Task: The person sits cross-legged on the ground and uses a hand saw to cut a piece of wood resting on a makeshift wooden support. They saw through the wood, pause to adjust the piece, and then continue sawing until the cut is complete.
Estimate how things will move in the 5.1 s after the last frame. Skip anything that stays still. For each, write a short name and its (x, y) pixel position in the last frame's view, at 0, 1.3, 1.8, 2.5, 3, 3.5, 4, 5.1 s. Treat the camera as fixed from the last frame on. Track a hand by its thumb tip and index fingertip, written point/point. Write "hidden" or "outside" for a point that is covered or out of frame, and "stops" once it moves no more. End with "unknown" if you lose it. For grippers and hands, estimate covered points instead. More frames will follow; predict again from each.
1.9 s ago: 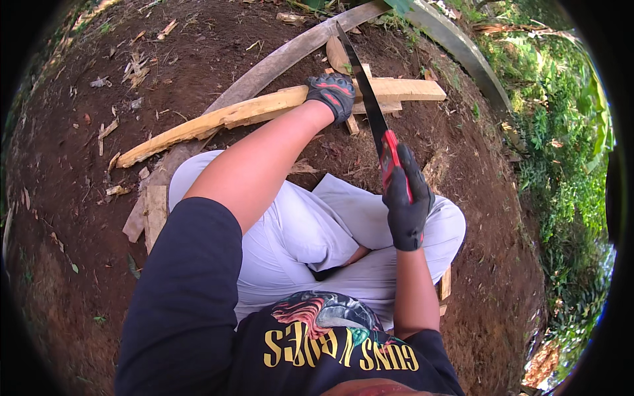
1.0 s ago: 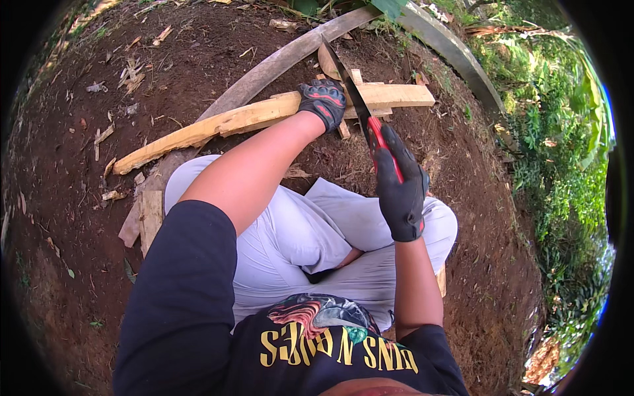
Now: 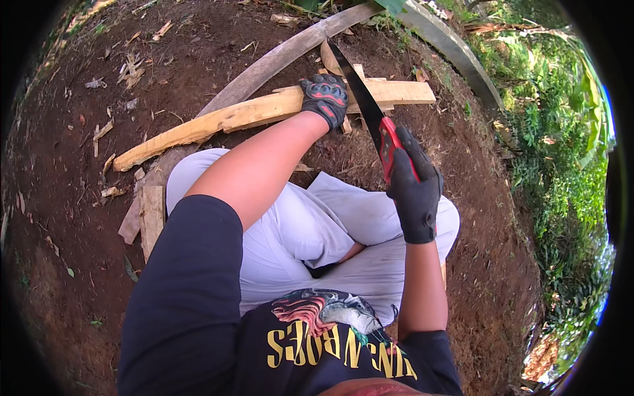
hand saw with red handle: (372, 117) (367, 101) (389, 178) (387, 186) (368, 117) (376, 137) (382, 179) (366, 99)
right hand: (402, 152)/(404, 134) (393, 136)/(394, 121) (412, 232)/(417, 207) (411, 246)/(415, 220) (385, 164)/(388, 143) (401, 185)/(403, 164) (397, 239)/(401, 217) (392, 139)/(395, 118)

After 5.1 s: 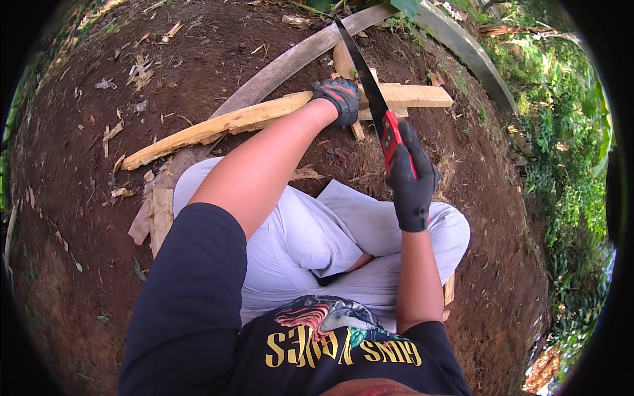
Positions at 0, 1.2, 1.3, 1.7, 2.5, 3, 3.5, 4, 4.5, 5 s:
hand saw with red handle: (377, 107) (393, 170) (399, 188) (373, 106) (382, 121) (383, 117) (380, 128) (389, 107) (409, 105) (398, 113)
long yellow wooden plank: (283, 108) (283, 109) (283, 110) (281, 112) (282, 112) (285, 109) (284, 113) (286, 111) (300, 95) (298, 96)
left hand: (345, 108)/(342, 93) (344, 113)/(341, 88) (344, 114)/(343, 88) (348, 114)/(345, 89) (349, 105)/(344, 84) (350, 106)/(347, 83) (352, 106)/(346, 81) (336, 110)/(334, 92) (344, 102)/(338, 79) (342, 104)/(336, 77)
right hand: (404, 149)/(407, 127) (415, 230)/(418, 207) (421, 249)/(424, 225) (393, 141)/(397, 120) (409, 158)/(413, 137) (410, 158)/(413, 137) (408, 180)/(411, 157) (423, 145)/(424, 122) (425, 152)/(427, 126) (395, 168)/(407, 132)

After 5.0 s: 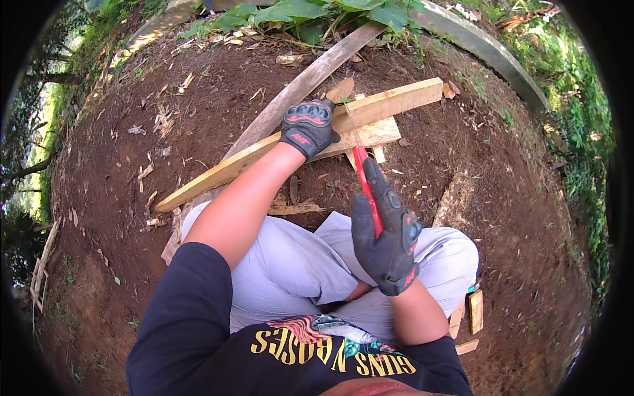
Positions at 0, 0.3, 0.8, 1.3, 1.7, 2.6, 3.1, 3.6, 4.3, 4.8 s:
hand saw with red handle: (358, 144) (357, 141) (358, 149) (360, 136) (356, 126) (360, 157) (374, 157) (371, 154) (359, 156) (357, 154)
long yellow wooden plank: (295, 134) (299, 128) (297, 133) (296, 134) (294, 136) (283, 151) (273, 200) (273, 200) (273, 200) (284, 129)
left hand: (336, 136)/(327, 111) (330, 132)/(321, 113) (334, 127)/(325, 114) (336, 130)/(328, 119) (336, 128)/(329, 115) (323, 147)/(310, 123) (46, 325)/(37, 298) (168, 216)/(173, 220) (148, 276)/(153, 264) (300, 160)/(285, 129)
right hand: (360, 201)/(369, 162) (363, 215)/(379, 167) (361, 215)/(378, 170) (378, 196)/(384, 159) (368, 180)/(377, 145) (364, 204)/(375, 170) (372, 194)/(383, 162) (368, 188)/(378, 156) (356, 191)/(367, 154) (359, 194)/(369, 158)

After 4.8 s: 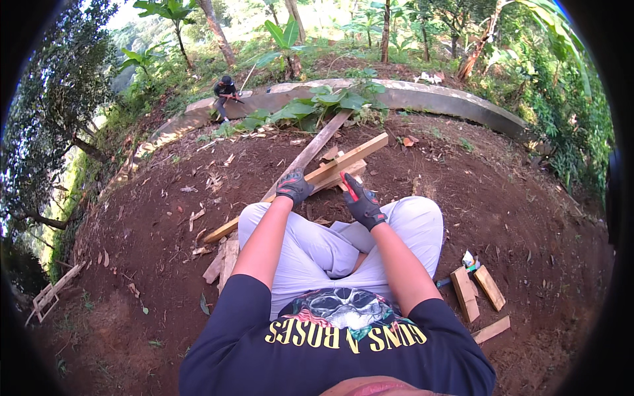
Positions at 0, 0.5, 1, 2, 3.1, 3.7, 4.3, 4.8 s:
long yellow wooden plank: (299, 185) (305, 189) (300, 207) stops
short pale wooden plank: (230, 263) (230, 263) (230, 263) (230, 263) (231, 300) (194, 341) (175, 262) (188, 246)
long weathered grey plank: (287, 176) (287, 176) (287, 176) (287, 176) (287, 176) (287, 176) (287, 176) (276, 194)
short wide wooden board: (337, 175) (340, 174) (333, 188) (331, 182) stops
left hand: (310, 185)/(301, 172) (324, 190)/(309, 172) (325, 190)/(315, 186) (322, 194)/(309, 189) (247, 299)/(224, 294) (213, 343)/(200, 329) (186, 263)/(165, 248) (234, 260)/(229, 256)

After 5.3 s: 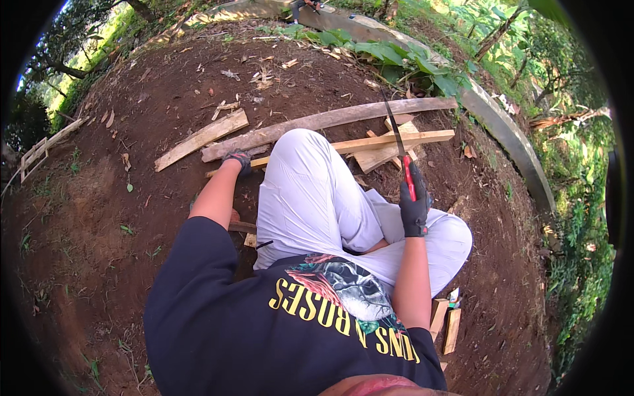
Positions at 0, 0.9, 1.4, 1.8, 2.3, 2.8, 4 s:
hand saw with red handle: (401, 148) (397, 148) (407, 182) (400, 154) (403, 161) (402, 157) (393, 133)
left hand: (240, 171)/(237, 163) (374, 144)/(372, 133) stops
right hand: (399, 182)/(407, 162) (397, 179)/(406, 158) (407, 220)/(417, 198) (403, 185)/(413, 167) (402, 200)/(412, 180) (403, 190)/(412, 169) (395, 165)/(403, 147)

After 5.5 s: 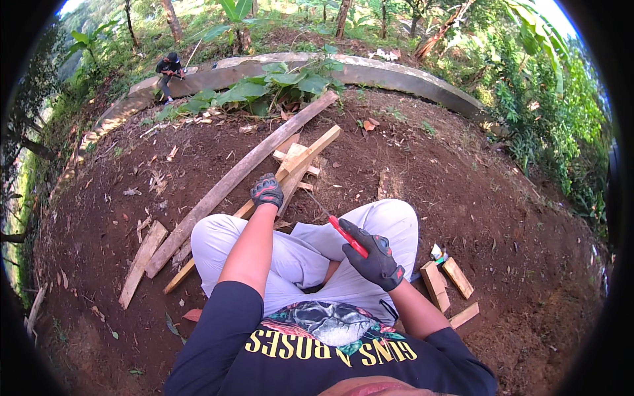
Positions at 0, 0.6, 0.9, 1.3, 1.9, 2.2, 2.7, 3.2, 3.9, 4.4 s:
hand saw with red handle: (325, 212) (285, 173) (315, 204) (285, 165) (320, 200) (310, 186) (282, 163) (316, 199) (312, 196) (288, 165)
right hand: (348, 249)/(344, 220) (301, 200)/(298, 177) (327, 238)/(329, 211) (300, 179)/(297, 168) (345, 220)/(339, 210) (340, 206)/(333, 195) (296, 179)/(293, 168) (337, 222)/(333, 207) (331, 217)/(327, 202) (304, 181)/(302, 169)

